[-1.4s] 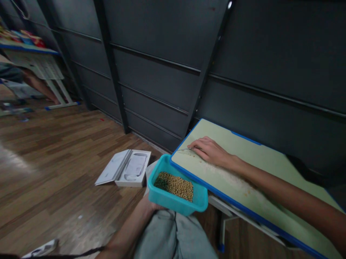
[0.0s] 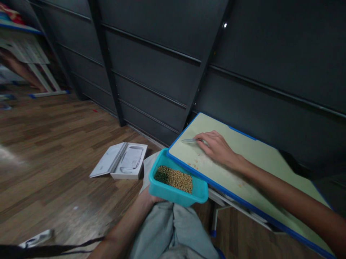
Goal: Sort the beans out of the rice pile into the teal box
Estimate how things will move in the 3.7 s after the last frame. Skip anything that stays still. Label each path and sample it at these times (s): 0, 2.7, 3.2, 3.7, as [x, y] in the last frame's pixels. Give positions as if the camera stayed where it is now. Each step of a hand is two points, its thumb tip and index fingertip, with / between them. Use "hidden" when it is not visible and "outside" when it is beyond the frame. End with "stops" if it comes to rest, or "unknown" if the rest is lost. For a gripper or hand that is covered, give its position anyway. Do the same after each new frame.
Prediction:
clear plastic protractor: [190, 142] [188, 154] [186, 160] [204, 159]
right hand: [199, 142]/[195, 140] [198, 157]/[192, 153] [196, 162]/[190, 158] [216, 163]/[211, 157]

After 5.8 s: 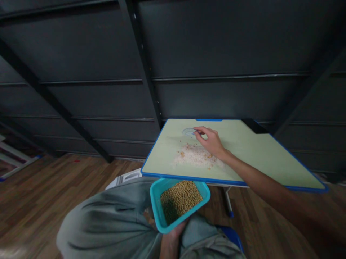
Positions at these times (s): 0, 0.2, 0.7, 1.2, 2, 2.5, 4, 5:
clear plastic protractor: [189, 132] [189, 133] [185, 133] [178, 141] [180, 148] [177, 154] [168, 161] [165, 165]
right hand: [197, 134]/[194, 130] [196, 135]/[193, 131] [190, 132]/[187, 129] [183, 138]/[181, 138] [184, 144]/[182, 144] [182, 150]/[179, 149] [174, 158]/[170, 157] [170, 162]/[166, 160]

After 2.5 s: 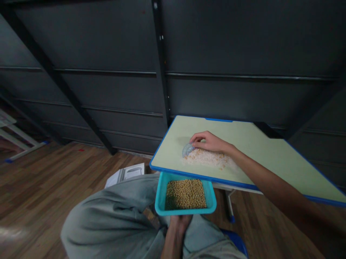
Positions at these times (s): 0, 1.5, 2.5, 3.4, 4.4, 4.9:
clear plastic protractor: [188, 150] [179, 156] [175, 159] [173, 164] [198, 156] [196, 158]
left hand: [175, 194]/[177, 186] [179, 195]/[180, 186] [179, 196]/[179, 185] [177, 194]/[178, 186] [182, 197]/[184, 189] [182, 200]/[182, 190]
right hand: [193, 146]/[190, 145] [185, 153]/[181, 152] [182, 157]/[177, 155] [181, 161]/[176, 158] [206, 155]/[201, 151] [204, 159]/[199, 155]

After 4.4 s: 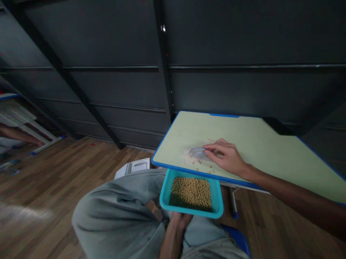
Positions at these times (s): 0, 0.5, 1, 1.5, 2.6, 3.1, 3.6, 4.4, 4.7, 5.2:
clear plastic protractor: [198, 153] [197, 155] [195, 159] [194, 163] [199, 161] [198, 166] [192, 163] [200, 151] [202, 149] [204, 147]
left hand: [183, 192]/[186, 185] [184, 195]/[184, 185] [184, 196]/[183, 185] [184, 193]/[184, 184] [186, 196]/[189, 191] [186, 194]/[189, 188] unknown
right hand: [207, 152]/[202, 148] [205, 156]/[199, 152] [204, 160]/[198, 155] [203, 162]/[197, 158] [209, 160]/[206, 158] [207, 166]/[201, 162] [202, 164]/[194, 158] [207, 151]/[202, 147] [209, 150]/[205, 146] [212, 147]/[209, 143]

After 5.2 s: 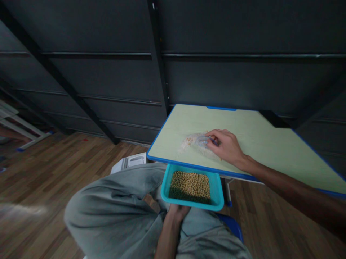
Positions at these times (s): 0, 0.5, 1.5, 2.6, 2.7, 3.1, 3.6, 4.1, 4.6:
clear plastic protractor: [202, 141] [193, 129] [197, 144] [190, 151] [190, 151] [189, 153] [189, 154] [191, 147] [189, 151]
right hand: [209, 141]/[206, 137] [200, 127]/[196, 125] [204, 137]/[199, 138] [199, 150]/[193, 146] [199, 150]/[193, 146] [198, 152]/[192, 148] [198, 154]/[191, 149] [200, 147]/[194, 142] [198, 151]/[191, 146]

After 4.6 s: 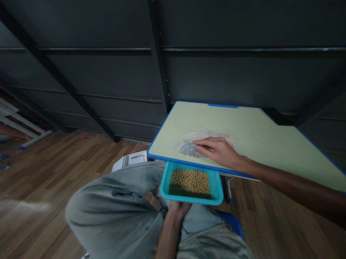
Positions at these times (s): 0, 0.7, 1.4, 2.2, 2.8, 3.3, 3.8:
clear plastic protractor: [190, 150] [188, 156] [198, 135] [194, 142] [192, 148] [191, 151] [191, 154]
right hand: [199, 149]/[192, 144] [199, 157]/[191, 152] [207, 135]/[201, 132] [203, 142]/[197, 138] [201, 147]/[195, 142] [200, 151]/[193, 146] [200, 153]/[193, 150]

